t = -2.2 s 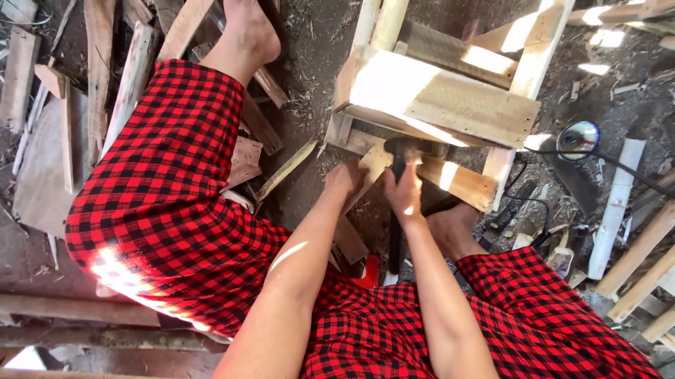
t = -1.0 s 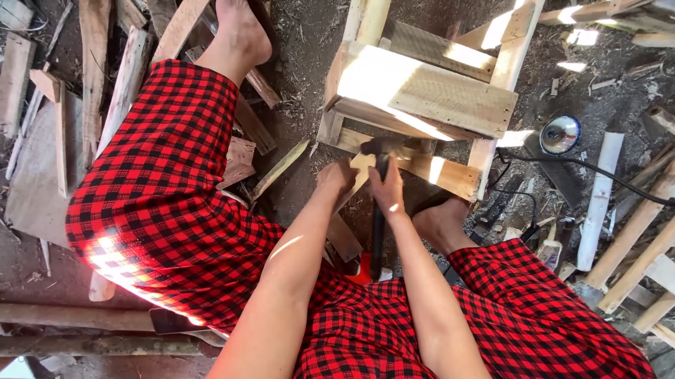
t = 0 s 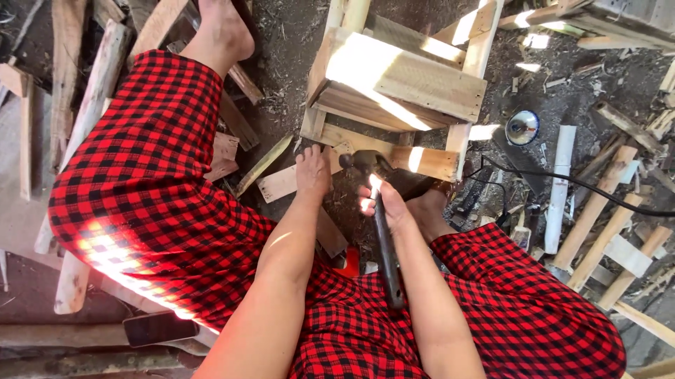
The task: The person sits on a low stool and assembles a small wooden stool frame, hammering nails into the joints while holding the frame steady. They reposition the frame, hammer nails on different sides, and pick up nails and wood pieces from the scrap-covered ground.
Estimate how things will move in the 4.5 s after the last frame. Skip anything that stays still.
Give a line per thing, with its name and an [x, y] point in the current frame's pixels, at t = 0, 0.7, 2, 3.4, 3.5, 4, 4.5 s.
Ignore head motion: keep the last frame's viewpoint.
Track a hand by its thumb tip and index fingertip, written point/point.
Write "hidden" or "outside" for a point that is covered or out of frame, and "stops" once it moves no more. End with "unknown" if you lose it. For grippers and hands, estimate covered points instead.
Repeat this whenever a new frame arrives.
claw hammer with black handle: [380, 216] [359, 198] [359, 207] [386, 254] [385, 256] [392, 282] [501, 377]
short pale wooden slat with nail holes: [297, 177] [300, 176] [297, 177] [303, 155] stops
small metal nail: hidden hidden hidden [362, 181] [363, 184] [350, 206] hidden
left hand: [327, 167]/[324, 155] [327, 175]/[325, 156] [325, 160]/[325, 156] [348, 187]/[362, 176] [347, 191]/[363, 182] [344, 205]/[349, 200] [430, 170]/[426, 161]
right hand: [371, 175]/[371, 175] [358, 170]/[359, 172] [361, 177]/[357, 178] [383, 217]/[382, 212] [384, 219]/[383, 213] [397, 247]/[397, 229] [490, 358]/[492, 343]

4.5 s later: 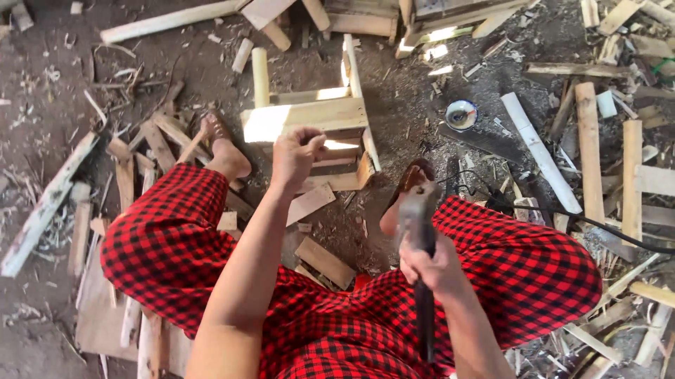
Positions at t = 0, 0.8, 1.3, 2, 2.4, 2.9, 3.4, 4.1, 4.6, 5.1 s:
claw hammer with black handle: [422, 263] [420, 192] [418, 191] [411, 197] [411, 199] [409, 198] [406, 203] [408, 201] [412, 198] [414, 197]
left hand: [325, 138]/[323, 135] [357, 96]/[355, 98] [353, 86]/[350, 90] [336, 84]/[333, 87] [361, 104]/[360, 102] [361, 109]/[359, 106] [360, 111]/[360, 107] [355, 94]/[355, 91] [363, 86]/[364, 81] [360, 89]/[362, 87]
right hand: [404, 248]/[402, 236] [410, 182]/[409, 179] [407, 172]/[406, 177] [405, 175]/[402, 180] [405, 179]/[401, 182] [405, 173]/[407, 164] [401, 176]/[403, 166] [402, 175]/[411, 157] stops

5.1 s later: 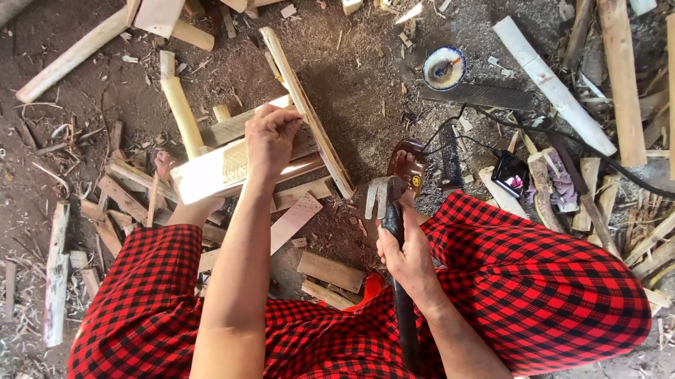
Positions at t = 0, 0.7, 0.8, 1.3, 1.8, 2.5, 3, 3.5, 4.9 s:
claw hammer with black handle: [397, 254] [369, 207] [363, 209] [343, 178] [342, 177] [339, 175] [333, 176] [341, 169] [347, 165]
left hand: [301, 121]/[301, 120] [312, 125]/[309, 126] [310, 125]/[309, 127] [316, 127]/[313, 130] [317, 129]/[314, 131] [318, 132]/[312, 122] [316, 128]/[312, 129] [316, 131]/[312, 133] [314, 131]/[309, 120]
right hand: [380, 228]/[385, 204] [346, 184]/[353, 173] [342, 178]/[351, 160] [318, 154]/[326, 140] [310, 153]/[322, 128] [316, 159]/[326, 123] [308, 152]/[317, 138] [316, 149]/[321, 135] [324, 146]/[330, 123]

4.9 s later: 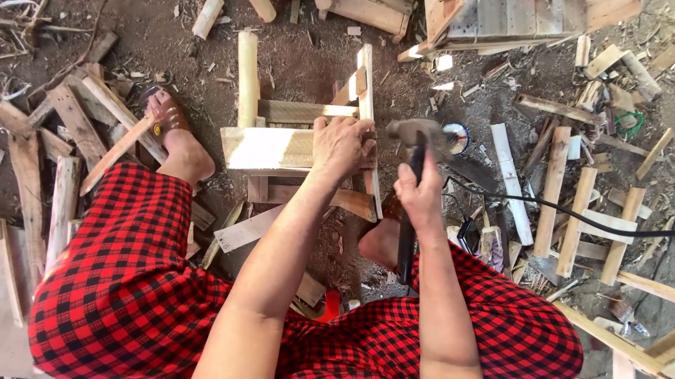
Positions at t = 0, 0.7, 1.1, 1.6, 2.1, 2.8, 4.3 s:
claw hammer with black handle: [411, 187] [406, 193] [401, 191] [405, 189] [411, 183] [408, 184] [399, 218]
left hand: [371, 142]/[370, 130] [375, 150]/[369, 129] [376, 174]/[360, 139] [365, 162]/[357, 138] [355, 143]/[358, 136] [360, 153]/[359, 134] [373, 140]/[378, 141]
right hand: [401, 164]/[407, 146] [392, 173]/[405, 154] [388, 171]/[400, 149] [390, 166]/[394, 149] [396, 168]/[402, 152] [387, 166]/[396, 156] [391, 188]/[402, 170]

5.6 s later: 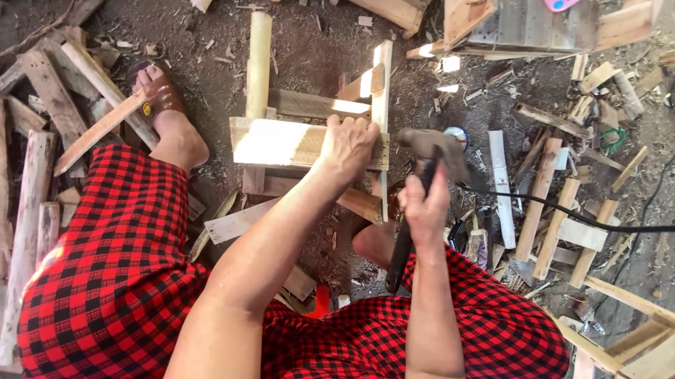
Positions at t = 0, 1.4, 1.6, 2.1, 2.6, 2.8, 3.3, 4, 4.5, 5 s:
claw hammer with black handle: [419, 195] [419, 192] [408, 181] [400, 229] [402, 229] [403, 229] [402, 203] [411, 216] [411, 218] [408, 203]
left hand: [354, 158]/[364, 133] [356, 138]/[365, 133] [355, 140]/[365, 134] [378, 145]/[379, 133] [387, 143]/[387, 144] [378, 161]/[385, 121] [355, 174]/[357, 135] [385, 156]/[362, 132] [386, 139]/[366, 137] [365, 179]/[356, 136]
right hand: [412, 174]/[416, 157] [406, 177]/[415, 159] [396, 171]/[405, 156] [390, 203]/[403, 190] [390, 203]/[409, 182] [388, 203]/[401, 189] [395, 178]/[410, 165] [411, 190]/[417, 173] [413, 194]/[423, 172] [399, 188]/[420, 166]

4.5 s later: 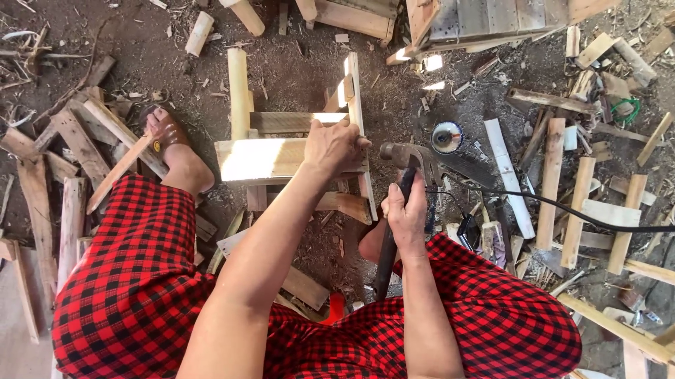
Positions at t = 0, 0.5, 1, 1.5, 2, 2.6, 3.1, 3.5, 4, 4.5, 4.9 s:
claw hammer with black handle: [399, 207] [395, 194] [383, 194] [388, 193] [403, 180] [398, 181] [395, 182] [402, 181] [378, 176] [390, 176] [394, 181]
left hand: [368, 138]/[351, 139] [355, 178]/[341, 139] [352, 179]/[340, 140] [349, 176]/[341, 142] [353, 176]/[344, 140] [354, 175]/[346, 139] [354, 157]/[349, 138] [356, 176]/[347, 138] [356, 176]/[348, 139] [352, 174]/[349, 134] [349, 172]/[349, 136]
right hand: [395, 184]/[404, 163] [383, 181]/[402, 158] [375, 170]/[392, 153] [373, 169]/[384, 158] [385, 171]/[398, 152] [376, 175]/[388, 153] [373, 170]/[380, 153] [382, 178]/[394, 162] [362, 169]/[367, 139] [374, 166]/[384, 151] [379, 168]/[391, 149]

